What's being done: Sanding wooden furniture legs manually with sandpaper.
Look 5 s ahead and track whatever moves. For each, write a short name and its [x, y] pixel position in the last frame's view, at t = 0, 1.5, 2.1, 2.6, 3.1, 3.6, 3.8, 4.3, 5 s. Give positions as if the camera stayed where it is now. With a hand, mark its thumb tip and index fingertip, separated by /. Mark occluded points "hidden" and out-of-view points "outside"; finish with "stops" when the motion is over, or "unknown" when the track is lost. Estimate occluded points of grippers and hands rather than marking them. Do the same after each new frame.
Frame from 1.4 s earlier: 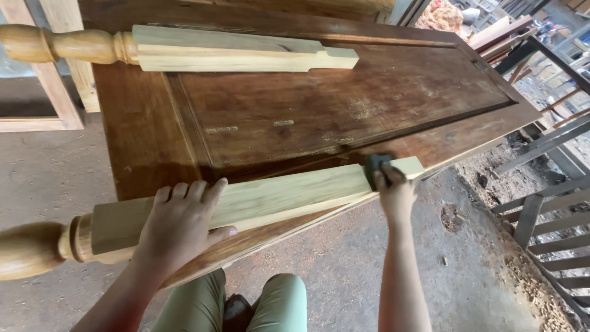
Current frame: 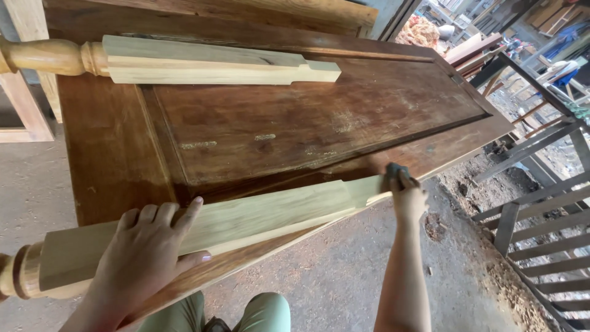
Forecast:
dark sanding block: [395, 176] [381, 182] [365, 180] [357, 179] [359, 181] [371, 188] [369, 189] [366, 200] [361, 197]
right hand: [392, 180]/[400, 178] [379, 190]/[388, 183] [368, 187]/[376, 179] [357, 185]/[363, 174] [359, 187]/[368, 175] [366, 196]/[372, 183] [374, 201]/[383, 190] [370, 206]/[375, 192] [365, 201]/[368, 187]

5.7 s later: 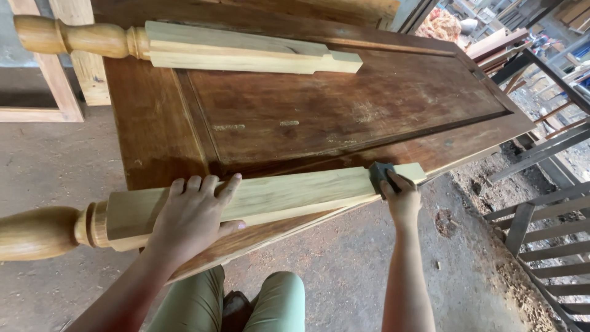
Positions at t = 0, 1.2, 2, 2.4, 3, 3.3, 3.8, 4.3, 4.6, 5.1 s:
dark sanding block: [382, 177] [386, 181] [376, 160] [384, 170] [393, 175] [378, 172] [417, 165] [418, 169] [425, 164] [391, 171]
right hand: [381, 182]/[387, 170] [382, 194]/[393, 178] [377, 169]/[388, 156] [384, 179]/[395, 164] [401, 178]/[408, 171] [374, 179]/[385, 167] [416, 168]/[422, 165] [413, 173]/[422, 166] [420, 167]/[430, 162] [386, 175]/[399, 165]

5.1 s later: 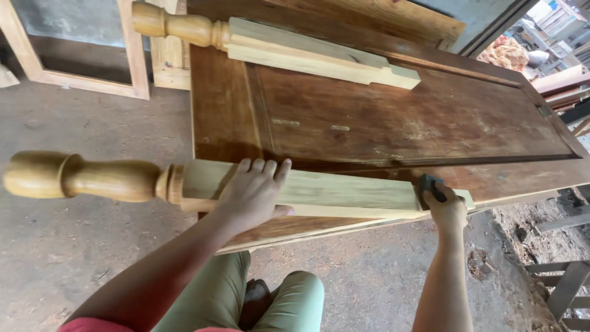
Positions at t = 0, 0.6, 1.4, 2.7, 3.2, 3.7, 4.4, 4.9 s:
turned wooden furniture leg: [275, 191] [272, 196] [267, 195] [266, 194] [268, 193] [268, 194] [269, 196] [261, 199]
dark sanding block: [431, 190] [420, 181] [200, 155] [311, 176] [368, 181] [377, 187] [427, 188] [463, 190]
left hand: [293, 215]/[285, 161] [223, 218]/[212, 153] [198, 217]/[159, 179] [195, 218]/[164, 178] [194, 220]/[160, 180] [190, 218]/[157, 178] [191, 216]/[166, 181] [183, 216]/[167, 174]
right hand: [425, 194]/[440, 185] [414, 189]/[438, 171] [180, 154]/[217, 147] [295, 168]/[324, 163] [355, 169]/[388, 170] [363, 177]/[391, 177] [416, 178]/[439, 181] [455, 179]/[477, 191]

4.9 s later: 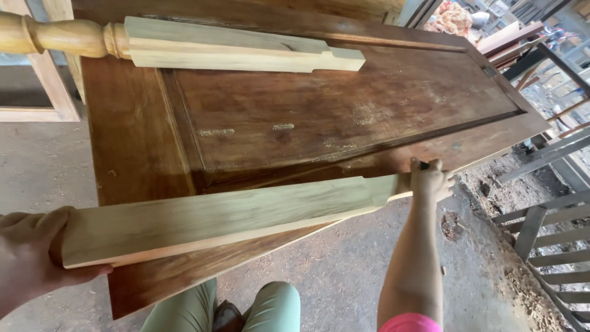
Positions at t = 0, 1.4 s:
turned wooden furniture leg: [207, 220] [229, 220]
dark sanding block: [422, 168] [384, 172]
left hand: [106, 263]/[74, 217] [128, 260]/[103, 223]
right hand: [413, 159]/[436, 166] [381, 160]/[393, 164]

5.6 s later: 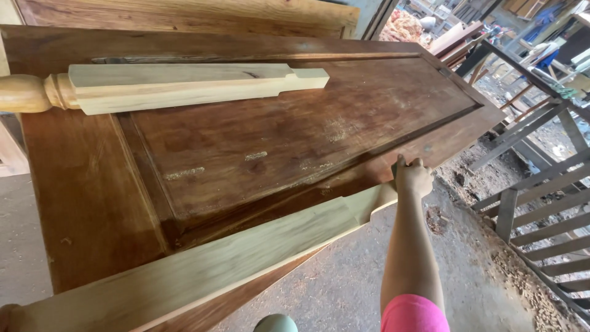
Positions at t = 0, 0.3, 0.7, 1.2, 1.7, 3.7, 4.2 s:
turned wooden furniture leg: hidden [211, 270] [226, 256] [222, 261] [221, 261] hidden [213, 262]
dark sanding block: [398, 170] [394, 172] [369, 186] [381, 176] [377, 177] [401, 168] [372, 181]
right hand: [399, 155]/[413, 164] [393, 158]/[408, 166] [364, 174]/[371, 174] [375, 163]/[391, 170] [364, 167]/[380, 170] [393, 156]/[411, 163] [360, 170]/[372, 172]

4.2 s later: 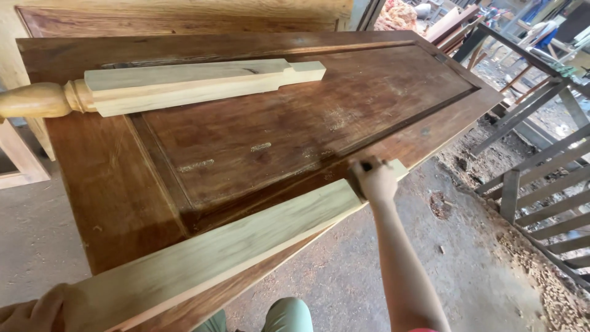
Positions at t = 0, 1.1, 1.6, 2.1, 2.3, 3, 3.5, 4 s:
turned wooden furniture leg: [212, 256] [215, 251] [211, 269] [219, 258] [224, 257] [211, 257] [217, 256] [202, 269]
dark sanding block: [365, 170] [360, 170] [405, 167] [391, 171] [369, 181] [396, 161] [396, 164] [372, 176]
left hand: [85, 314]/[59, 286] [117, 318]/[71, 281] [60, 326]/[50, 297] [113, 331]/[64, 290] [110, 330]/[56, 296] [109, 326]/[52, 281] [116, 327]/[61, 289] outside/[43, 313]
right hand: [353, 160]/[365, 161] [354, 160]/[368, 160] [395, 156]/[412, 161] [381, 160]/[402, 166] [357, 172]/[379, 175] [385, 149]/[410, 155] [392, 150]/[421, 161] [356, 172]/[387, 170]

